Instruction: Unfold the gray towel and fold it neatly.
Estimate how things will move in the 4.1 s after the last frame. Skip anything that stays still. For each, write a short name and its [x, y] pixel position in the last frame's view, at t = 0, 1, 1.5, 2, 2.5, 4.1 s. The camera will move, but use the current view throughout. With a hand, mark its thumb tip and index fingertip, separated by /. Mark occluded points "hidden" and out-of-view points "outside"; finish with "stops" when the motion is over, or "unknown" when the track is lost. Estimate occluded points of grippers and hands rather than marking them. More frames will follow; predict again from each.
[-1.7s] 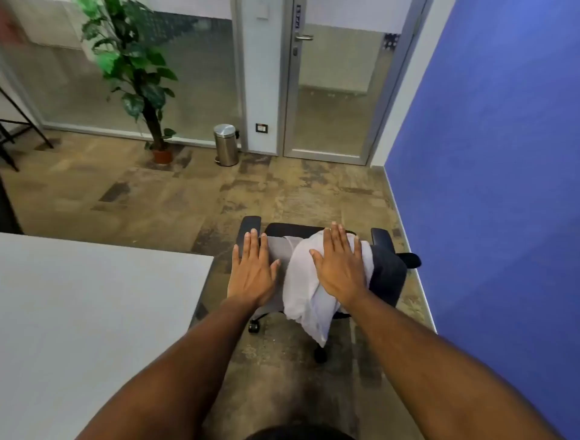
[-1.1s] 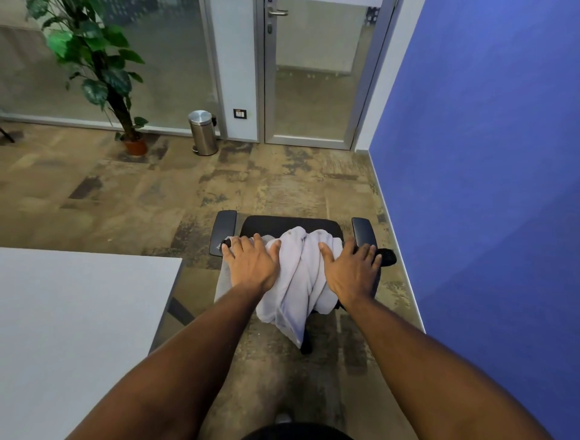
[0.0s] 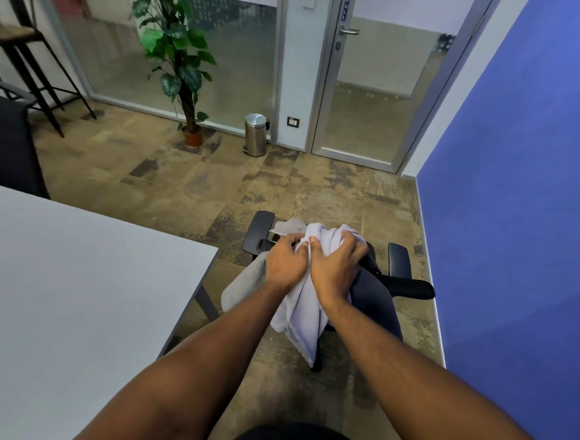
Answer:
gray towel: [246, 281] [68, 224] outside outside outside outside
pale lavender garment: [306, 290] [153, 263] [76, 281] [71, 298] [94, 309] [94, 305]
dark gray-green towel: [373, 299] [228, 233] [142, 230] [99, 240] [115, 258] [115, 258]
left hand: [305, 242]/[307, 239] [111, 223]/[112, 211] [36, 265]/[27, 254] [7, 284]/outside [42, 310]/[27, 291] outside
right hand: [310, 239]/[339, 236] [118, 216]/[145, 183] [31, 252]/[38, 218] [10, 270]/[3, 241] [44, 290]/[31, 266] outside

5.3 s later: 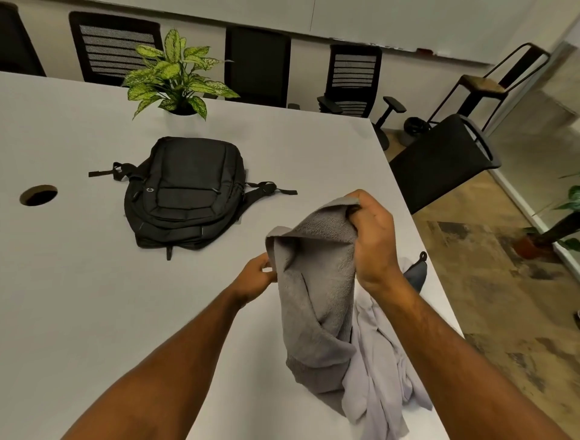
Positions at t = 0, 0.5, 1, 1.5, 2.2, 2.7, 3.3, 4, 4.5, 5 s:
gray towel: [315, 299] [317, 245] [318, 172] [264, 279] [254, 307] [257, 301] [254, 305] [255, 308] [262, 311] [266, 302]
left hand: [285, 272]/[287, 257] [235, 209]/[242, 205] [202, 136]/[212, 126] [170, 336]/[185, 330] [168, 380]/[169, 383] [234, 351]/[238, 329] [230, 345]/[224, 320] [243, 334]/[240, 308] [247, 293]/[242, 272] [269, 257]/[266, 243]
right hand: [349, 208]/[329, 209] [377, 175]/[365, 173] [408, 158]/[401, 151] [321, 342]/[312, 338] [289, 424]/[300, 409] [239, 364]/[246, 342] [284, 360]/[302, 340] [260, 336]/[273, 315] [285, 308]/[295, 289] [273, 265]/[280, 248]

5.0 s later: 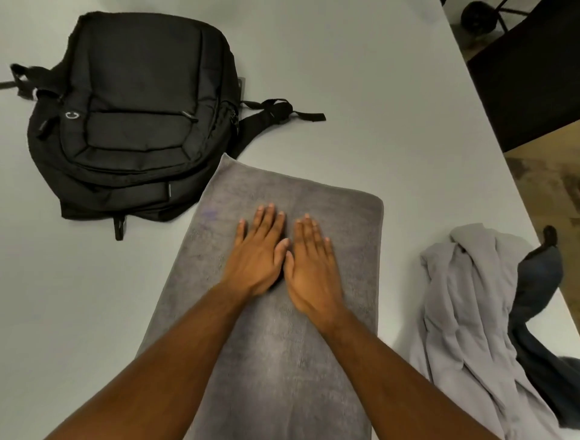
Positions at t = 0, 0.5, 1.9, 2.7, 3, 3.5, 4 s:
gray towel: [281, 313] [287, 285] [294, 270] [280, 314] [273, 323] [269, 323] [265, 323]
left hand: [284, 237]/[279, 210] [245, 208]/[227, 186] [223, 157]/[238, 146] [169, 323]/[179, 302] [163, 357]/[168, 340] [140, 385]/[153, 371] [210, 364]/[220, 343]
right hand: [291, 250]/[302, 219] [348, 232]/[368, 214] [402, 197]/[395, 194] [389, 350]/[383, 354] [379, 390]/[371, 382] [358, 439]/[354, 423] [316, 395]/[311, 371]

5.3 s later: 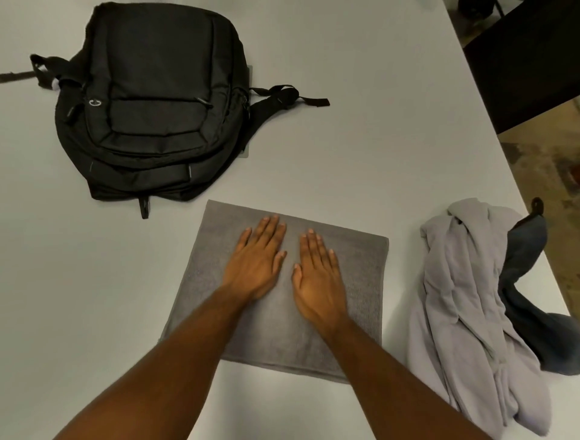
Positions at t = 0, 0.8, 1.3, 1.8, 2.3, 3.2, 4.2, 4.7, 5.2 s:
gray towel: [283, 295] [282, 291] [285, 292] [291, 264] [288, 289] [288, 293] [281, 295] [282, 297] [300, 291]
left hand: [283, 249]/[279, 221] [275, 232]/[268, 204] [220, 220]/[226, 199] [207, 192]/[218, 185] [186, 301]/[194, 280] [261, 284]/[264, 264] [218, 279]/[193, 252] [220, 300]/[183, 280] [301, 293]/[283, 259]
right hand: [299, 264]/[307, 235] [298, 240]/[306, 213] [378, 253]/[376, 230] [399, 228]/[388, 221] [393, 319]/[383, 310] [325, 293]/[322, 272] [340, 280]/[355, 252] [356, 268]/[381, 256] [357, 273]/[370, 278]

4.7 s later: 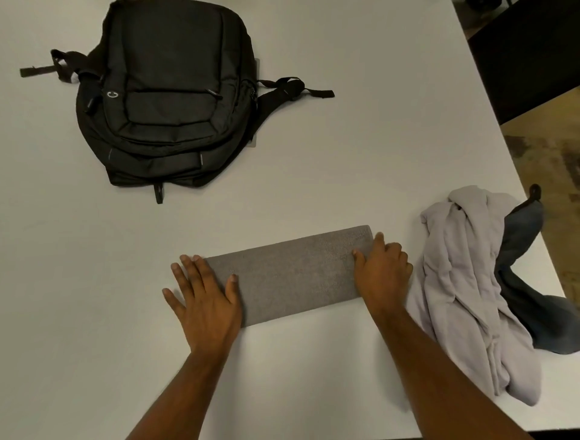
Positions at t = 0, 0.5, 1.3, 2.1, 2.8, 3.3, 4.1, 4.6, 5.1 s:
gray towel: [288, 277] [305, 272] [250, 286] [252, 284] [256, 283] [255, 284] [252, 286] [260, 284] [280, 264]
left hand: [230, 278]/[196, 260] [306, 273]/[289, 242] [222, 277]/[207, 253] [221, 279]/[207, 254] [236, 277]/[225, 251] [236, 277]/[225, 251] [206, 273]/[195, 273] [213, 270]/[204, 278] [307, 253]/[300, 251]
right hand: [358, 251]/[382, 240] [359, 256]/[372, 261] [269, 287]/[266, 270] [271, 282]/[275, 235] [255, 316]/[267, 265] [273, 309]/[264, 270] [271, 284]/[272, 251] [295, 276]/[293, 255] [323, 274]/[311, 261]

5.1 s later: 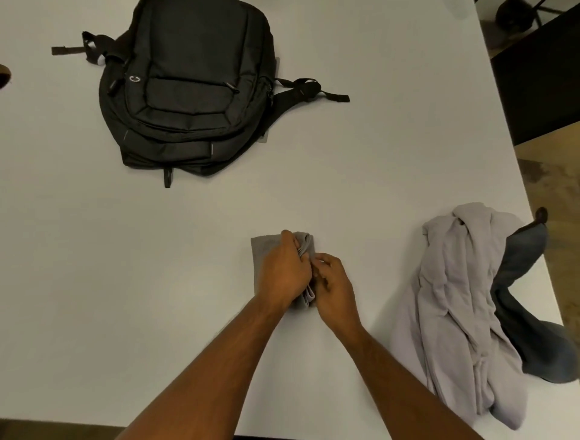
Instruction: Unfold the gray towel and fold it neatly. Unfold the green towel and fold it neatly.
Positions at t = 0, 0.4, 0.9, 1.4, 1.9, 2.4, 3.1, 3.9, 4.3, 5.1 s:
gray towel: [276, 259] [285, 264] [280, 260] [282, 258] [239, 250] [137, 274] [103, 276] [113, 271] stops
dark gray-green towel: [521, 313] [521, 313] [521, 313] [521, 313] [521, 313] [521, 313] [521, 313] [521, 313] [521, 313] outside
left hand: [303, 250]/[297, 248] [293, 265]/[297, 253] [301, 271]/[295, 237] [300, 267]/[293, 236] [224, 228]/[218, 214] [67, 293]/[54, 284] [116, 267]/[81, 249] [133, 263]/[103, 254] [257, 288]/[241, 259] [460, 307]/[447, 258]
right hand: [317, 273]/[307, 259] [325, 267]/[318, 255] [302, 270]/[309, 243] [304, 268]/[315, 247] [219, 258]/[221, 239] [135, 331]/[132, 284] [152, 325]/[145, 292] [322, 308]/[334, 282] [472, 316]/[480, 302] outside

